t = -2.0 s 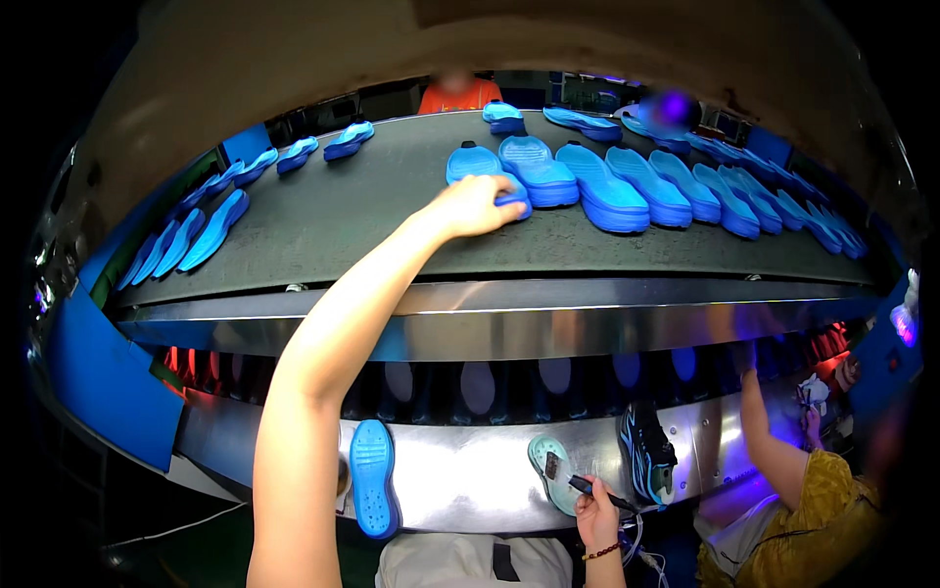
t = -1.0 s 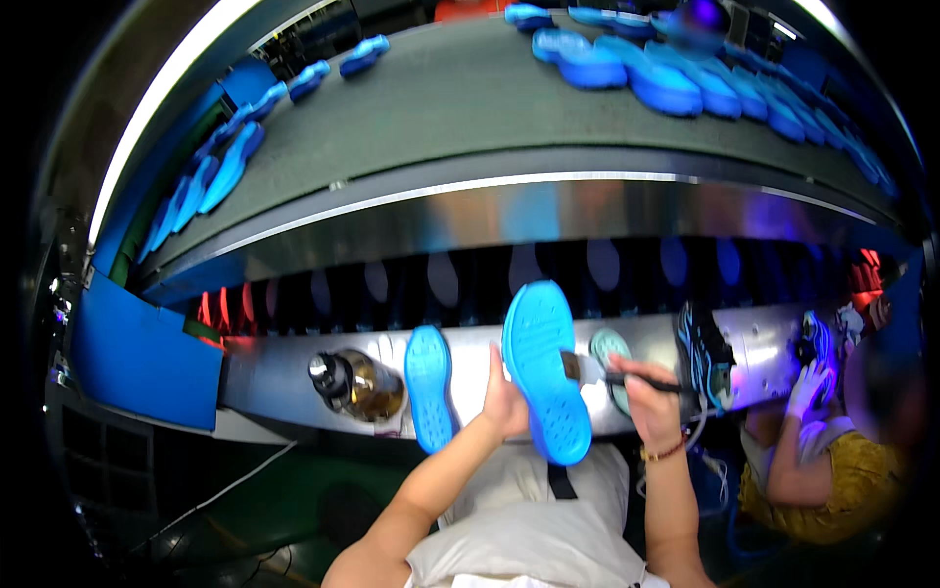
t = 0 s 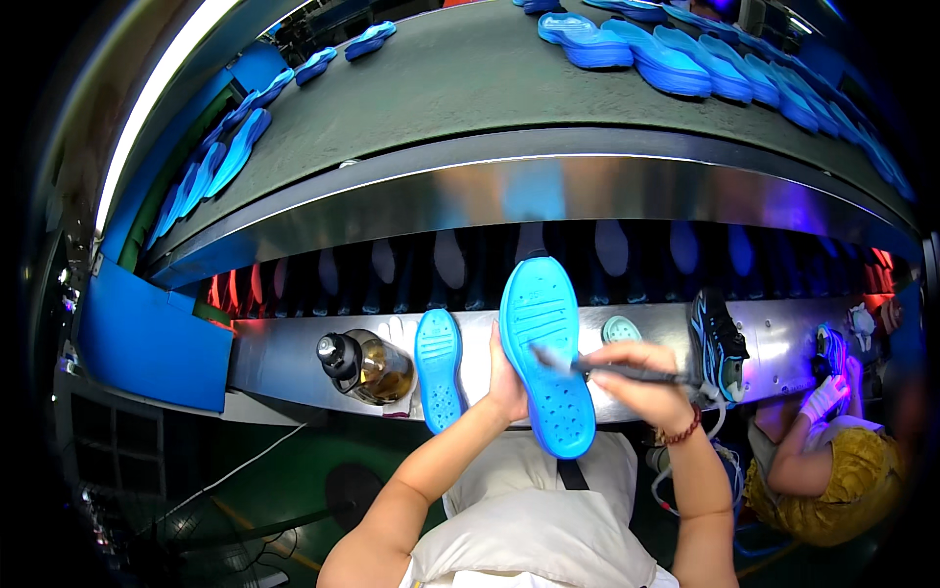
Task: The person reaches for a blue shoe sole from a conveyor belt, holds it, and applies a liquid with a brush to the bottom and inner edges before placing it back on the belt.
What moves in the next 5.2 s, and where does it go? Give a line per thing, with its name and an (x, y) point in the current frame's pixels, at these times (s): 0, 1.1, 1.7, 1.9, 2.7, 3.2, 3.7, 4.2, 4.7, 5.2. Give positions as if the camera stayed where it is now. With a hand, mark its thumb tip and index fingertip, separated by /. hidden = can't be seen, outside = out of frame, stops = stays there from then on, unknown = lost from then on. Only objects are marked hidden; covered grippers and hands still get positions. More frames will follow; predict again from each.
blue shoe sole: (546, 356) (502, 301) (486, 333) (486, 358) (483, 361) (487, 363) (491, 365) (487, 362) (526, 260) (631, 321)
black-handled glue brush: (609, 369) (627, 408) (594, 388) (581, 404) (574, 405) (575, 407) (580, 411) (581, 410) (625, 383) (656, 425)
left hand: (490, 320)/(569, 326) (426, 306)/(528, 272) (424, 336)/(493, 308) (427, 360)/(486, 331) (428, 369)/(483, 342) (432, 366)/(489, 343) (437, 367)/(494, 344) (429, 364)/(492, 337) (489, 341)/(552, 283) (583, 322)/(609, 320)
right hand: (597, 381)/(589, 364) (599, 427)/(592, 410) (573, 398)/(568, 385) (564, 408)/(558, 397) (552, 409)/(550, 401) (558, 409)/(555, 401) (561, 410)/(559, 403) (567, 411)/(564, 403) (611, 394)/(608, 376) (627, 432)/(618, 416)

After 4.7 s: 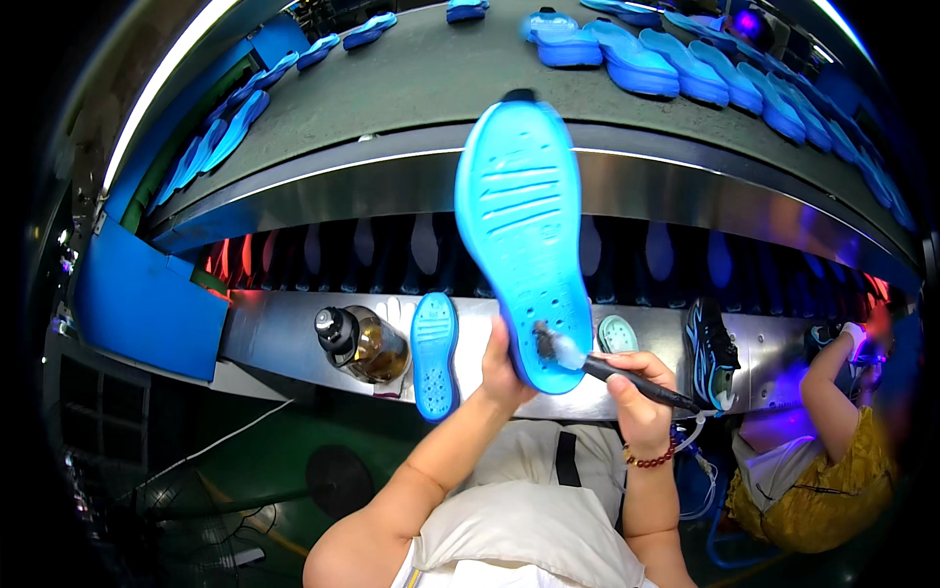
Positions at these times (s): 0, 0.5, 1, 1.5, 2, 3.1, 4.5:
blue shoe sole: (526, 243) (626, 313) (579, 338) (556, 334) (553, 338) (527, 321) (577, 221)
black-handled glue brush: (617, 375) (647, 419) (654, 412) (654, 399) (600, 385) stops
left hand: (482, 319)/(550, 269) (579, 309)/(604, 312) (552, 301)/(570, 324) (508, 290)/(552, 306) (502, 290)/(575, 298) (476, 294)/(514, 275) (500, 240)/(559, 236)
right hand: (602, 385)/(600, 367) (616, 425)/(608, 407) (630, 417)/(621, 398) (621, 407)/(617, 384) (588, 385)/(588, 371) (583, 392)/(579, 372) (587, 386)/(587, 368)

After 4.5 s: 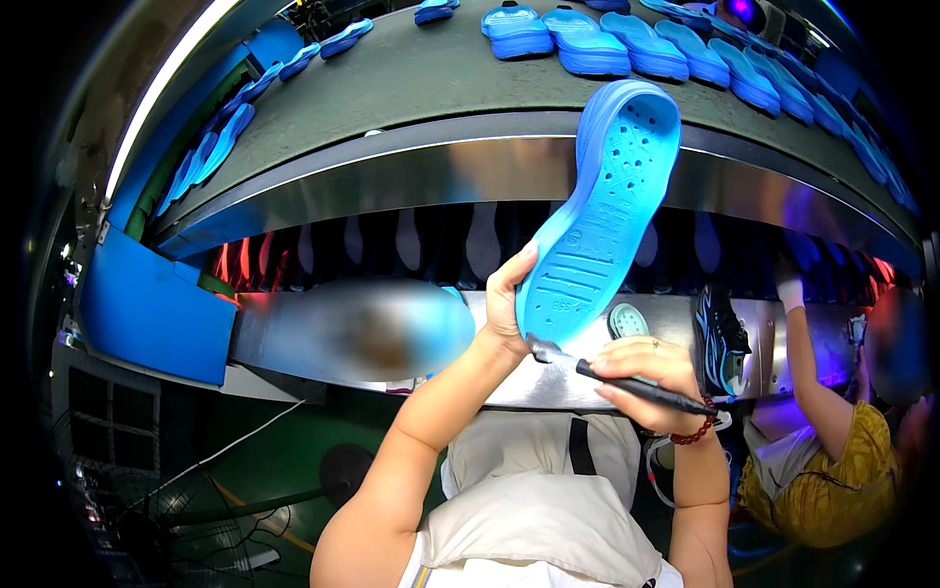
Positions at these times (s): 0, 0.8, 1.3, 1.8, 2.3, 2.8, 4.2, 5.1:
blue shoe sole: (599, 218) (623, 329) (595, 338) (590, 320) (429, 211) (251, 121) stops
blue shoe sole: (517, 32) (517, 32) (517, 32) (517, 32) (517, 32) (517, 32) (609, 16) (541, 356)
black-handled glue brush: (624, 382) (627, 412) (659, 389) (689, 308) (688, 341) (665, 349) (675, 361) (669, 354)
left hand: (524, 237)/(580, 231) (602, 290)/(619, 312) (585, 299)/(590, 320) (558, 297)/(593, 310) (330, 255)/(393, 228) (383, 47)/(396, 53) (605, 64)/(597, 57) (525, 366)/(559, 355)
right hand: (611, 380)/(612, 363) (619, 414)/(608, 403) (648, 397)/(642, 381) (674, 296)/(668, 291) (708, 341)/(689, 336) (684, 342)/(669, 339) (684, 354)/(672, 351) (683, 349)/(673, 347)

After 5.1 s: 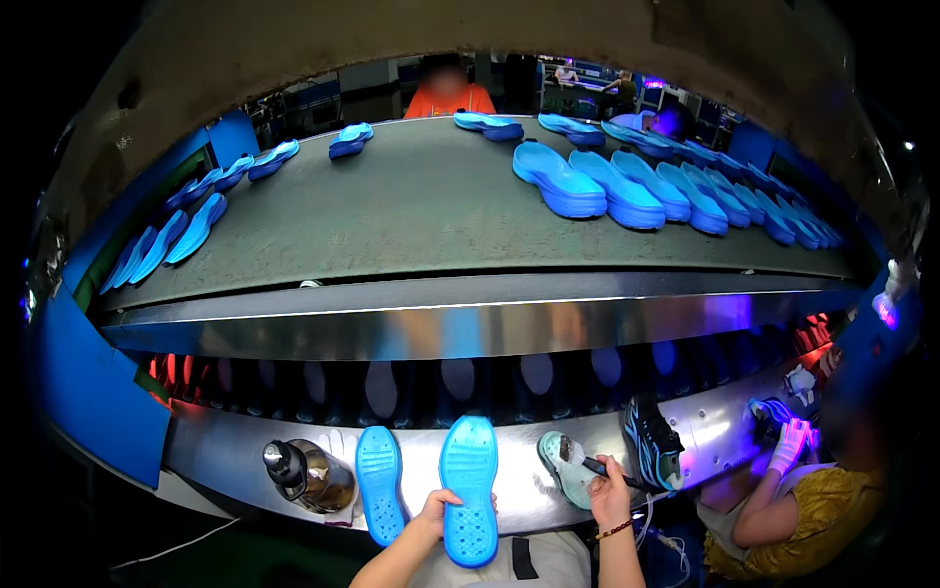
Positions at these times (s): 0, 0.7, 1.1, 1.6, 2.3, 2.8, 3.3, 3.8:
blue shoe sole: (470, 490) (478, 497) (480, 496) (488, 482) (506, 479) (534, 472) (525, 465) (523, 477)
black-handled glue brush: (599, 467) (594, 478) (604, 484) (591, 468) (567, 483) (581, 442) (543, 460) (579, 451)
left hand: (456, 499)/(489, 485) (468, 500)/(496, 497) (471, 497)/(500, 496) (481, 489)/(505, 479) (459, 451)/(516, 458) (479, 441)/(556, 445) (477, 441)/(524, 432) (467, 444)/(533, 442)
right hand: (612, 461)/(602, 461) (609, 472)/(595, 474) (619, 476)/(605, 477) (606, 459)/(589, 460) (566, 490)/(565, 473) (585, 449)/(577, 435) (529, 457)/(531, 444) (562, 464)/(560, 449)

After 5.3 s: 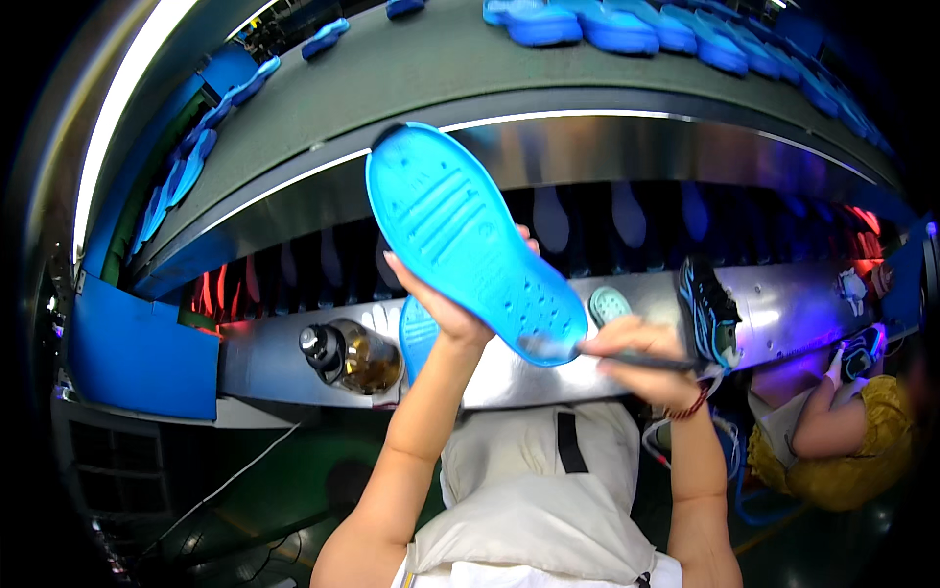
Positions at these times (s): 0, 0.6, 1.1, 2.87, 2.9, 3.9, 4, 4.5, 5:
blue shoe sole: (473, 247) (470, 252) (461, 256) (551, 315) (551, 315) (512, 326) (518, 326) (479, 305) (469, 280)
black-handled glue brush: (617, 354) (604, 360) (599, 342) (655, 380) (641, 358) (594, 388) (581, 359) (611, 404) (617, 409)
left hand: (382, 262)/(490, 207) (380, 265)/(483, 217) (378, 252)/(470, 202) (473, 289)/(515, 297) (471, 291)/(513, 297) (445, 287)/(528, 275) (446, 287)/(528, 266) (394, 286)/(479, 240) (376, 257)/(482, 214)
right hand: (602, 368)/(596, 349) (586, 377)/(579, 358) (574, 368)/(566, 345) (623, 392)/(611, 378) (621, 382)/(610, 367) (570, 403)/(563, 390) (568, 371)/(563, 353) (583, 428)/(573, 412) (594, 421)/(585, 402)

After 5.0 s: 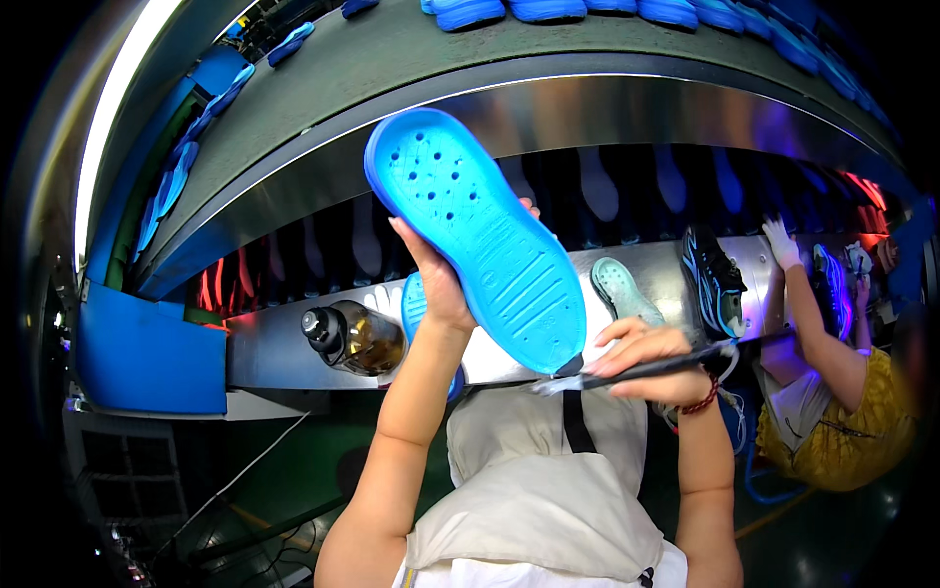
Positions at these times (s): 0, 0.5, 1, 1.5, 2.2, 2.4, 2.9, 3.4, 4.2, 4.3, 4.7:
blue shoe sole: (480, 244) (541, 195) (554, 183) (599, 298) (572, 286) (566, 275) (547, 269) (549, 263) (548, 261) (540, 265) (327, 205)
black-handled glue brush: (632, 372) (598, 376) (616, 348) (632, 390) (615, 327) (635, 282) (587, 334) (672, 359) (616, 383) (626, 377) (650, 363)
left hand: (387, 224)/(492, 179) (461, 250)/(520, 220) (470, 217)/(533, 202) (555, 252)/(584, 274) (519, 253)/(563, 273) (513, 256)/(556, 271) (503, 255)/(537, 264) (492, 254)/(531, 263) (510, 269)/(536, 267) (500, 273)/(527, 270) (258, 282)/(292, 241)
right hand: (609, 384)/(600, 365) (590, 374)/(587, 350) (598, 362)/(591, 342) (610, 392)/(593, 381) (608, 334)/(597, 318) (622, 286)/(615, 279) (577, 328)/(579, 312) (675, 339)/(659, 337) (609, 367)/(599, 349) (626, 359)/(617, 341) (647, 341)/(647, 312)

